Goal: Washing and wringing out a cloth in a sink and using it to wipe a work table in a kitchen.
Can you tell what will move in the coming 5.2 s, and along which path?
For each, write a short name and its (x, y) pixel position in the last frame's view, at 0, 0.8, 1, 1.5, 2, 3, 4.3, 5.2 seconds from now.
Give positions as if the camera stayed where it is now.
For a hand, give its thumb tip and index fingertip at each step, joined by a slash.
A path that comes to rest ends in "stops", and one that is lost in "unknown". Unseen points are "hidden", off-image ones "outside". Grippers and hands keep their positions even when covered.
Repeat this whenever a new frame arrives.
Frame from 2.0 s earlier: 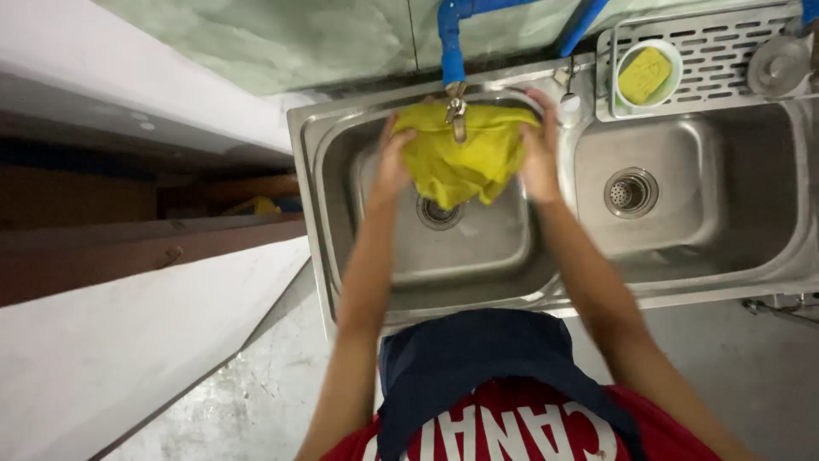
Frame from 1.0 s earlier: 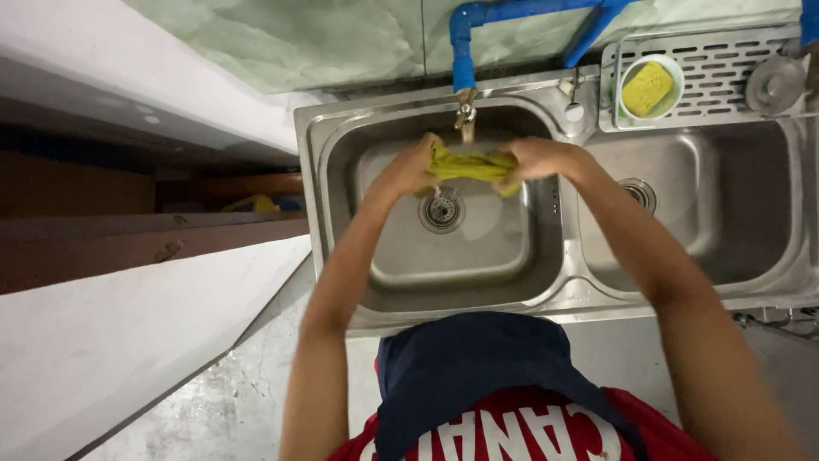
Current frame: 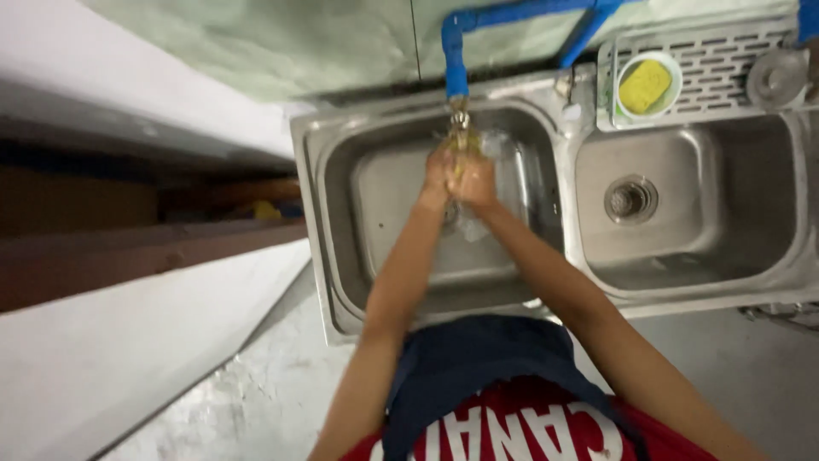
yellow cloth: (461, 149) (466, 151) (476, 153) (467, 159) (480, 171) (465, 135) (463, 174) (446, 146)
left hand: (458, 136)/(472, 137) (420, 156)/(423, 122) (416, 162)/(439, 152) (431, 149)/(442, 141) (464, 133)/(476, 127) (408, 146)/(410, 131) (457, 135)/(464, 131) (415, 117)/(428, 111)
right hand: (446, 156)/(450, 155) (500, 149)/(492, 137) (499, 138)/(520, 111) (511, 133)/(507, 129) (427, 153)/(437, 153) (510, 141)/(519, 101) (446, 140)/(457, 137) (459, 143)/(468, 140)

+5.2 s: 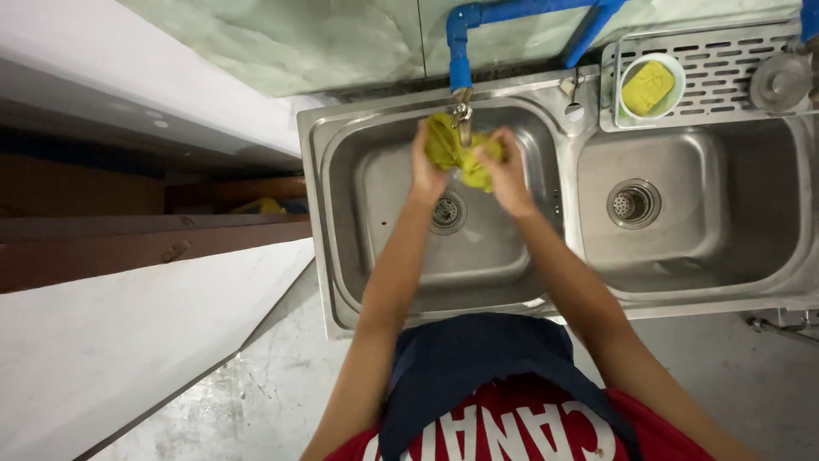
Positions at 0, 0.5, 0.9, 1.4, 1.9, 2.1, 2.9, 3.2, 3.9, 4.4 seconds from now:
yellow cloth: (462, 152) (457, 153) (458, 166) (458, 159) (518, 142) (484, 163) (465, 156) (452, 140) (478, 178) (473, 176)
left hand: (431, 123)/(444, 117) (462, 132)/(468, 136) (418, 160)/(411, 161) (463, 162)/(456, 137) (490, 150)/(491, 127) (487, 152)/(495, 129) (464, 139)/(458, 109) (454, 114)/(444, 109) (448, 153)/(466, 137) (447, 160)/(457, 149)
right hand: (476, 150)/(485, 147) (451, 150)/(461, 147) (477, 162)/(487, 144) (448, 173)/(438, 139) (532, 150)/(536, 125) (494, 182)/(498, 133) (455, 160)/(446, 142) (435, 171)/(441, 138) (471, 186)/(456, 181) (469, 186)/(448, 175)

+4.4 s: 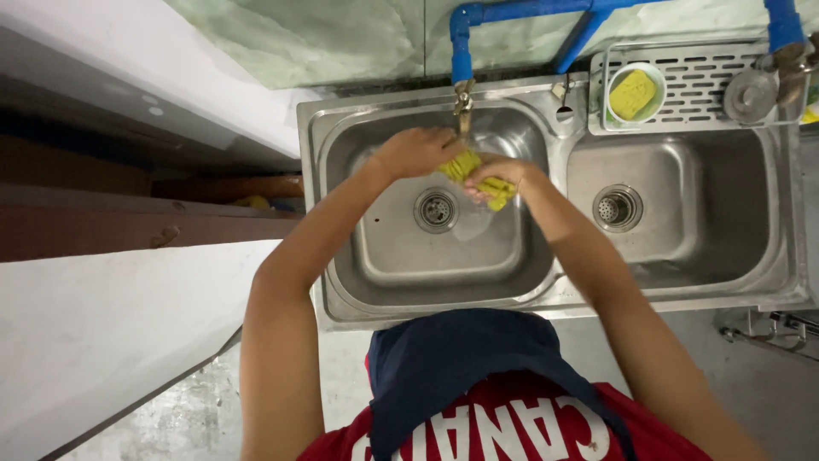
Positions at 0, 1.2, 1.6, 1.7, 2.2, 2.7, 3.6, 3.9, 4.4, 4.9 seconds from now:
yellow cloth: (471, 173) (445, 141) (449, 146) (454, 146) (494, 158) (447, 159) (437, 157) (457, 150) (441, 148) (482, 163)
left hand: (445, 157)/(456, 147) (425, 168)/(436, 133) (415, 131)/(430, 107) (423, 138)/(434, 116) (464, 149)/(474, 132) (443, 178)/(441, 165) (442, 170)/(428, 155) (433, 156)/(434, 133) (415, 165)/(415, 125) (451, 186)/(474, 145)
right hand: (467, 182)/(446, 172) (454, 160)/(444, 157) (451, 174)/(441, 165) (457, 175)/(457, 166) (497, 184)/(494, 177) (458, 171)/(461, 155) (447, 170)/(440, 161) (453, 168)/(446, 153) (442, 166)/(448, 165) (490, 172)/(473, 181)

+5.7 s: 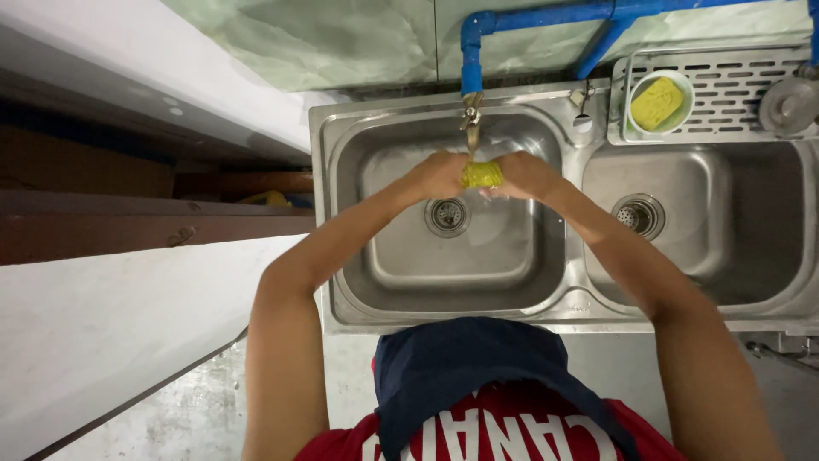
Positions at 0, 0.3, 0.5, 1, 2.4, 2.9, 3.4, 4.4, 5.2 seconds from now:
yellow cloth: (482, 175) (480, 181) (480, 186) (460, 171) (482, 166) (475, 158) (477, 166) (490, 206) (522, 229)
left hand: (461, 185)/(466, 173) (492, 199)/(477, 204) (485, 196)/(483, 209) (473, 187)/(465, 195) (477, 111)/(471, 91) (474, 111)/(479, 85) (485, 114)/(480, 118) (476, 102)/(472, 97) (473, 122)/(481, 119)
right hand: (481, 198)/(490, 177) (493, 174)/(491, 165) (482, 168)/(484, 163) (464, 162)/(465, 151) (484, 176)/(477, 151) (472, 159)/(463, 139) (477, 172)/(469, 151) (502, 214)/(482, 205) (535, 235)/(512, 226)

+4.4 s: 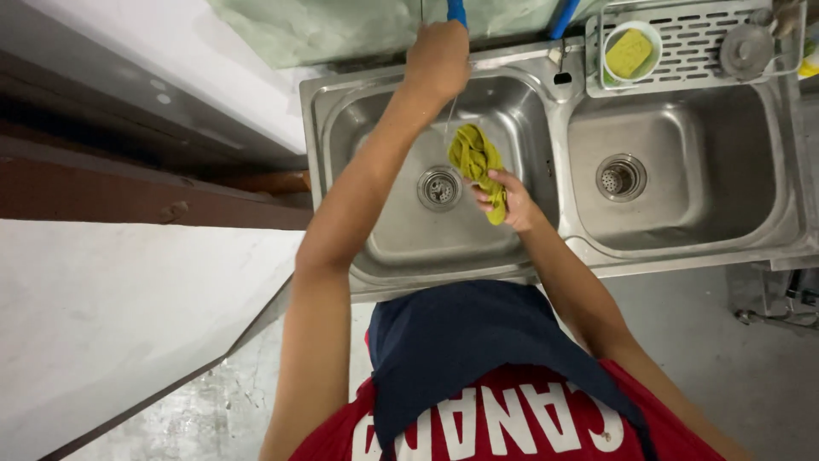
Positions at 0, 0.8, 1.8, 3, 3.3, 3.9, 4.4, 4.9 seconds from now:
yellow cloth: (479, 166) (512, 186) (505, 215) (504, 194) (500, 220) (491, 238) (470, 192) (460, 191)
left hand: (458, 58)/(454, 54) (456, 85)/(463, 83) (486, 187)/(506, 174) (435, 166)/(428, 143) (486, 205)/(505, 204) (470, 214)/(487, 207) (453, 193)/(462, 177) (469, 208)/(460, 199)
right hand: (491, 172)/(471, 168) (525, 189)/(502, 186) (515, 213)/(499, 233) (523, 185)/(496, 192) (517, 204)/(499, 217) (497, 226)/(480, 249) (478, 214)/(479, 191) (472, 194)/(471, 179)

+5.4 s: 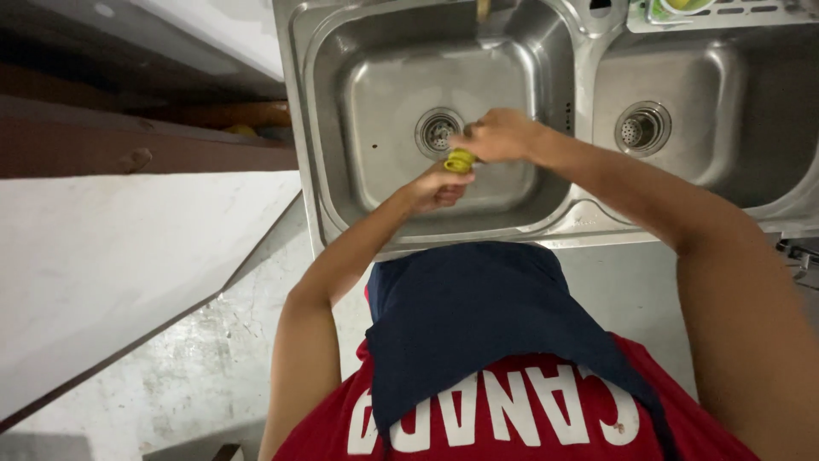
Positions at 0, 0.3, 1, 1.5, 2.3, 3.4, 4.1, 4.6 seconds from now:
yellow cloth: (459, 160) (468, 166) (489, 161) (465, 141) (455, 131) (466, 166) (470, 166) (467, 149)
left hand: (470, 174)/(463, 173) (466, 153)/(474, 156) (471, 146)/(499, 130) (445, 135)/(449, 126) (454, 141)/(446, 140) (456, 176)/(458, 171) (453, 173)/(453, 160) (444, 156)/(454, 143)
right hand: (469, 148)/(452, 140) (466, 186)/(455, 159) (477, 169)/(469, 175) (461, 166)/(463, 151) (471, 128)/(472, 122) (478, 161)/(472, 151) (470, 164)/(471, 154) (478, 158)/(474, 138)

